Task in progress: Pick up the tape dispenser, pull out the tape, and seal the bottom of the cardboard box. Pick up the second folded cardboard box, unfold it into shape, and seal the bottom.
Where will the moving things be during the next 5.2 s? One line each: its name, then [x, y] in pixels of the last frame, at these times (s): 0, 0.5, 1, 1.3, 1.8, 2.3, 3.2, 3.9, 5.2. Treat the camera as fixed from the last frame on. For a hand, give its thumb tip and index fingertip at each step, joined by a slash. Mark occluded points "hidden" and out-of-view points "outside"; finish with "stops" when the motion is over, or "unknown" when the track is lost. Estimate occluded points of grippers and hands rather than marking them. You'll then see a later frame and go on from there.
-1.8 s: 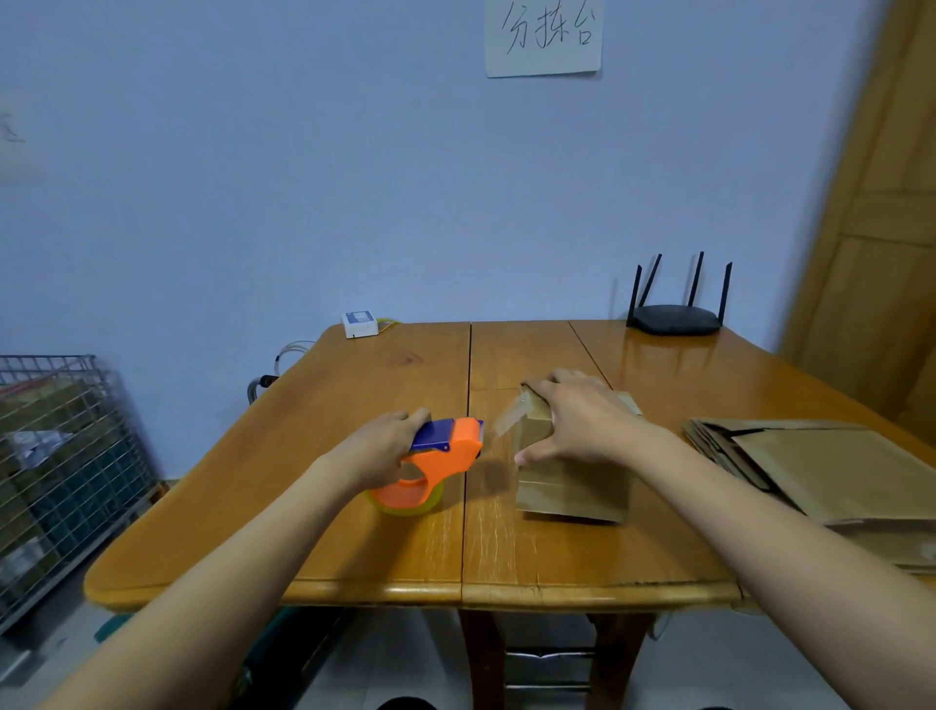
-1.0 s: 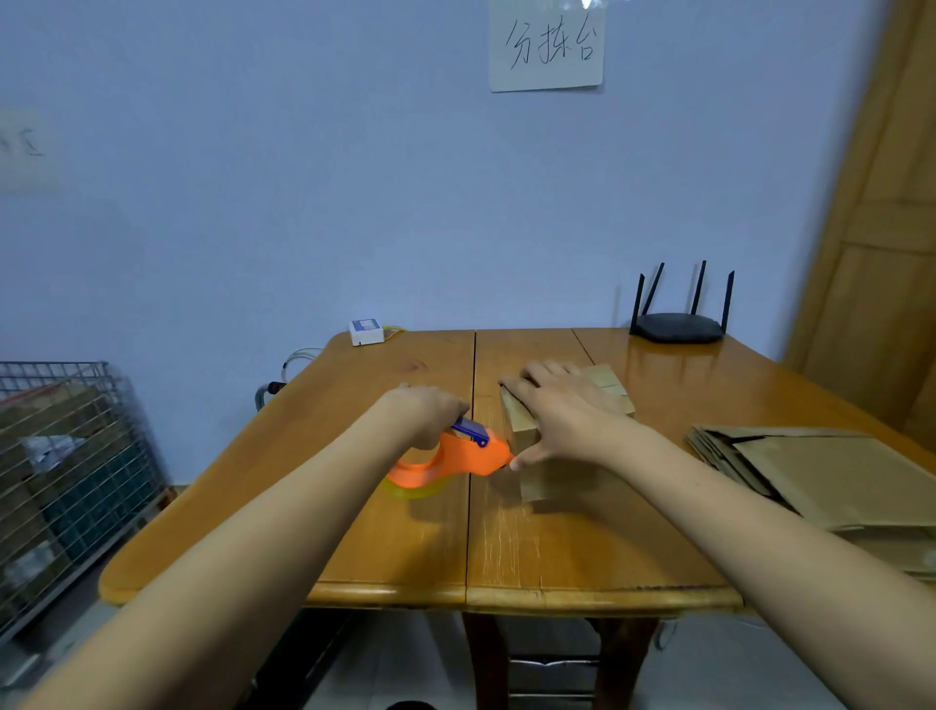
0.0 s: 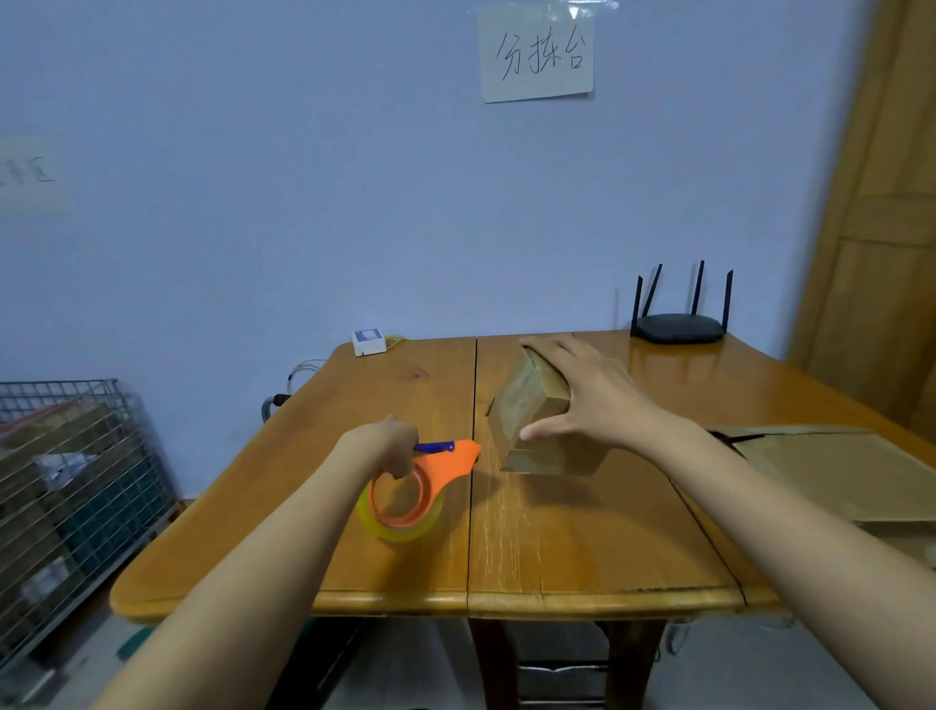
small cardboard box: [546, 416] [547, 427] [529, 427] [535, 428] [552, 427] [514, 412] [475, 391] [463, 399] [463, 399]
larger cardboard box: [839, 474] [839, 474] [839, 474] [839, 474] [839, 474] [839, 474] [839, 474] [839, 474] [749, 438]
left hand: [397, 462]/[405, 453] [403, 473]/[401, 469] [503, 382]/[503, 352] [498, 398]/[488, 370] [532, 426]/[514, 417] [520, 412]/[512, 396] [456, 386]/[443, 376] [552, 384]/[534, 374] [743, 421]/[697, 396]
right hand: [518, 434]/[523, 337] [522, 434]/[540, 342] [502, 437]/[519, 349] [506, 433]/[531, 345] [535, 375]/[585, 344] [545, 402]/[555, 434] [489, 375]/[505, 377] [581, 392]/[608, 385] [826, 376]/[840, 380]

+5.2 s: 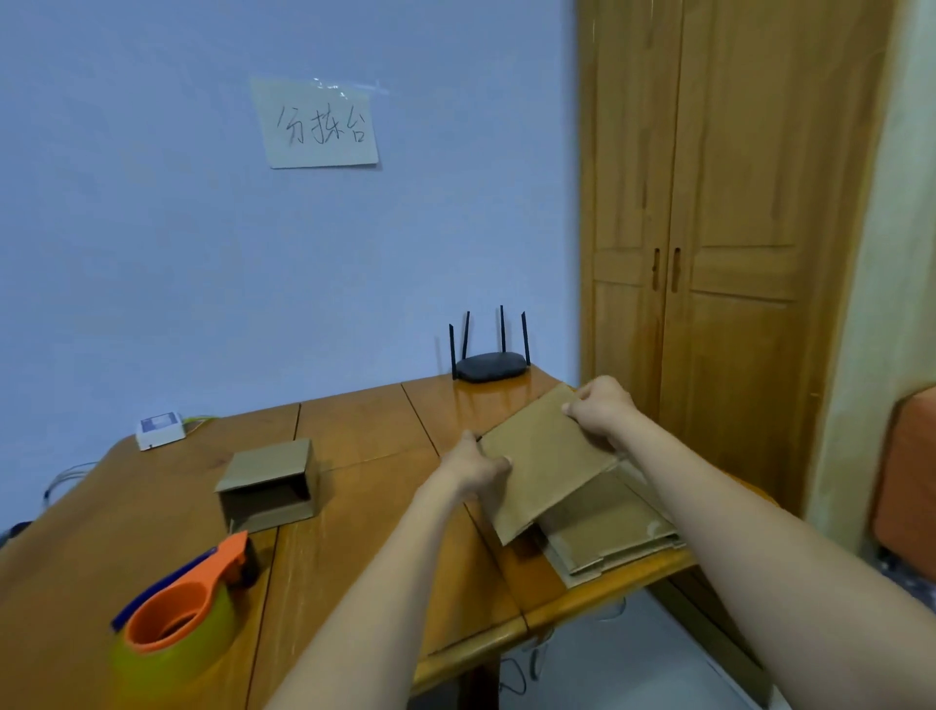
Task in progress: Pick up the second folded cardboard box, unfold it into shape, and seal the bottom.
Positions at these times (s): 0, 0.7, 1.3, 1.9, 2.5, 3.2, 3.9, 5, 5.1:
larger cardboard box: [544, 460] [388, 514] [374, 518] [375, 518] [372, 521] [370, 522] [366, 523] stops
left hand: [512, 455]/[482, 437] [363, 505]/[318, 458] [332, 504]/[310, 469] [286, 465]/[298, 453] [309, 471]/[314, 466] [292, 456]/[317, 465] [309, 458]/[331, 447] [321, 484]/[309, 455] [321, 485]/[310, 455]
right hand: [564, 404]/[576, 404] [342, 478]/[337, 462] [349, 517]/[394, 429] [403, 421]/[375, 445] [388, 466]/[386, 464] [371, 469]/[368, 474] [360, 457]/[354, 474] [377, 484]/[366, 455] [380, 484]/[366, 454]

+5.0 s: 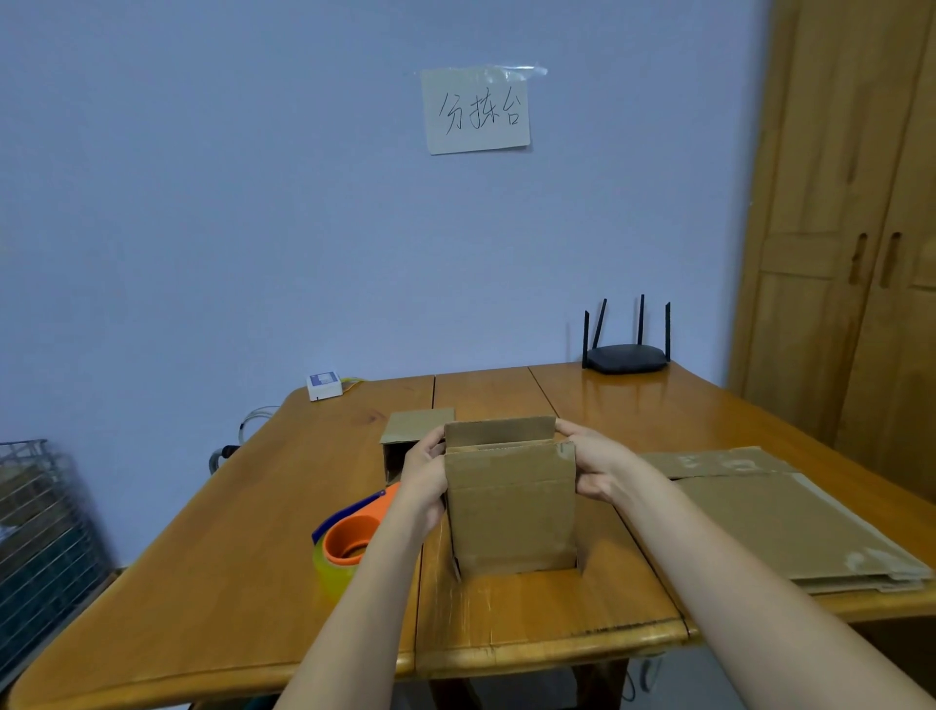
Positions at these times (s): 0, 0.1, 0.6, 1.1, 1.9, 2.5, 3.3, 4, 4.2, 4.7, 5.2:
orange tape dispenser: [352, 542] [352, 542] [352, 542] [352, 542] [352, 542] [352, 542] [352, 542] [357, 548] [346, 540] [320, 518] [333, 528]
left hand: [483, 449]/[472, 422] [484, 450]/[472, 422] [472, 429]/[472, 425] [469, 445]/[471, 436] [474, 443]/[475, 440] [481, 453]/[484, 426] [479, 442]/[460, 433] [350, 533]/[350, 522] [351, 528]/[340, 514] [326, 511]/[338, 506] [340, 528]/[357, 512]
right hand: [534, 458]/[525, 429] [536, 459]/[523, 428] [537, 441]/[522, 438] [541, 442]/[521, 441] [487, 444]/[500, 441] [484, 451]/[512, 430] [504, 445]/[534, 439] [375, 463]/[370, 444] [386, 452]/[372, 436] [366, 461]/[388, 425] [383, 462]/[401, 456]

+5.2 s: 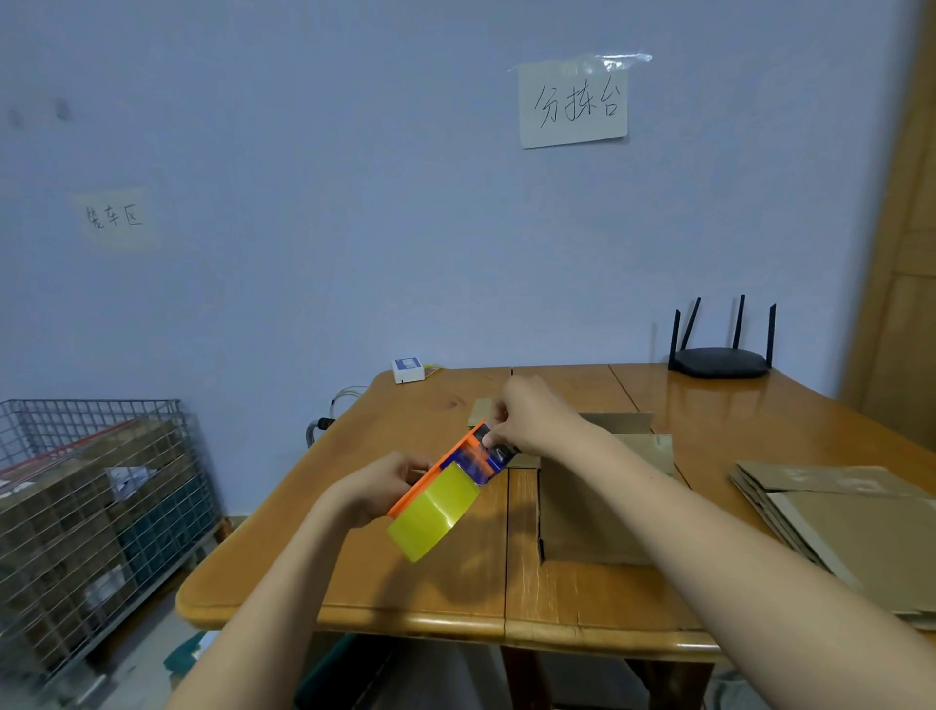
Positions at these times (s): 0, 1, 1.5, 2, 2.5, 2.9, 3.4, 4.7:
orange tape dispenser: [446, 492] [441, 476] [393, 505] [389, 490] [384, 458] [399, 410] [454, 381] [627, 357]
left hand: [439, 496]/[454, 484] [419, 478]/[443, 470] [375, 491]/[394, 493] [367, 473]/[388, 467] [360, 441]/[389, 426] [370, 403]/[391, 383] [421, 364]/[445, 348] [604, 312]/[609, 328]
right hand: [483, 439]/[502, 436] [512, 400]/[527, 400] [561, 386]/[568, 385] [566, 402]/[565, 402] [560, 378]/[566, 396] [583, 390]/[586, 397] [633, 365]/[635, 373] [692, 501]/[690, 509]

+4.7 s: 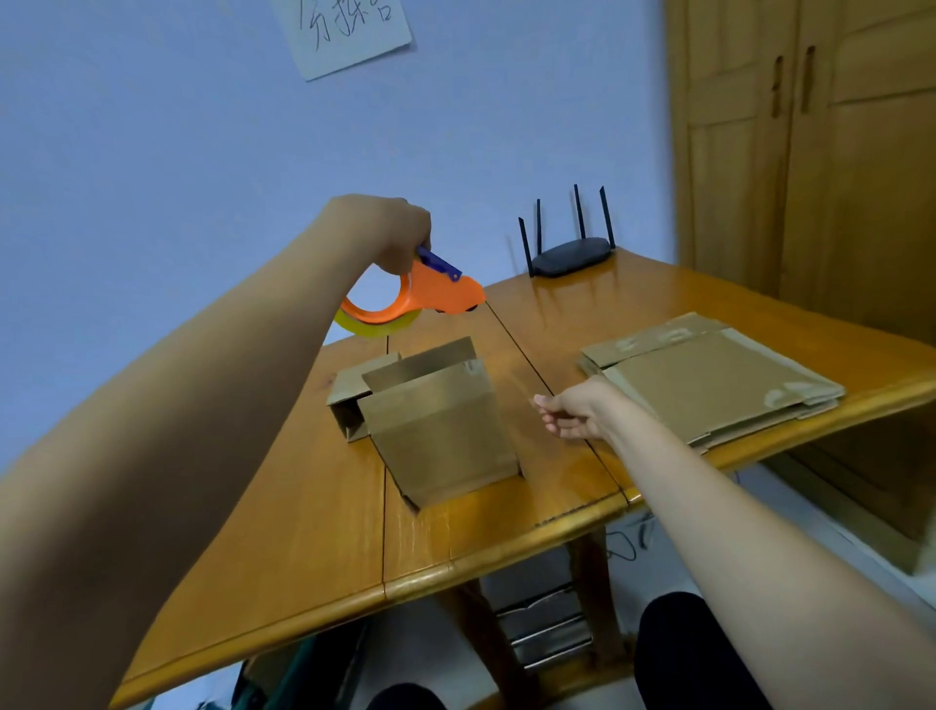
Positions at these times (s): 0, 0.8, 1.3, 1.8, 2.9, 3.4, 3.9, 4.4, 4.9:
orange tape dispenser: [405, 296] [408, 305] [405, 307] [410, 307] [415, 312] [415, 311] [413, 308] [418, 310] [391, 323]
larger cardboard box: [440, 425] [440, 425] [440, 425] [440, 425] [412, 432] [401, 432] [410, 428] [416, 433] [417, 441]
left hand: [389, 251]/[406, 265] [397, 262]/[408, 277] [391, 266]/[409, 279] [392, 268]/[407, 278] [396, 275]/[413, 281] [396, 275]/[417, 278] [396, 272]/[417, 273] [401, 271]/[418, 274] [367, 287]/[387, 294]
right hand: [534, 405]/[537, 412] [509, 426]/[526, 424] [501, 427]/[524, 431] [489, 417]/[491, 374] [482, 444]/[488, 449] [415, 417]/[407, 386] [379, 411]/[403, 354] [386, 408]/[399, 353] [392, 424]/[407, 359]

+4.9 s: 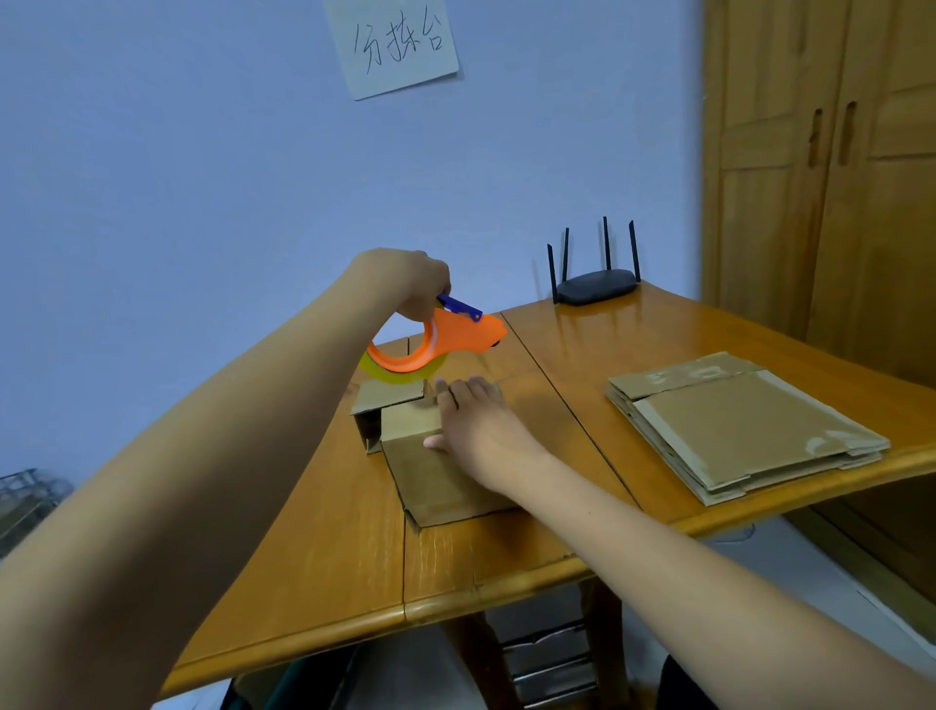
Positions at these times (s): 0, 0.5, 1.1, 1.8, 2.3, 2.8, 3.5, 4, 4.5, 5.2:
orange tape dispenser: [431, 338] [415, 355] [404, 382] [401, 384] [397, 376] [393, 390] [391, 394] [392, 398] [383, 396] [381, 397]
left hand: [413, 301]/[430, 309] [399, 317]/[421, 321] [387, 349]/[412, 345] [385, 353]/[408, 346] [383, 345]/[404, 338] [375, 358]/[403, 348] [371, 365]/[400, 357] [373, 368]/[400, 356] [362, 372]/[394, 352] [357, 377]/[389, 354]
right hand: [425, 438]/[445, 375] [433, 430]/[465, 419] [441, 439]/[462, 414] [441, 443]/[457, 400] [432, 434]/[445, 405] [429, 437]/[439, 401] [442, 440]/[466, 414] [436, 435]/[457, 391] stops

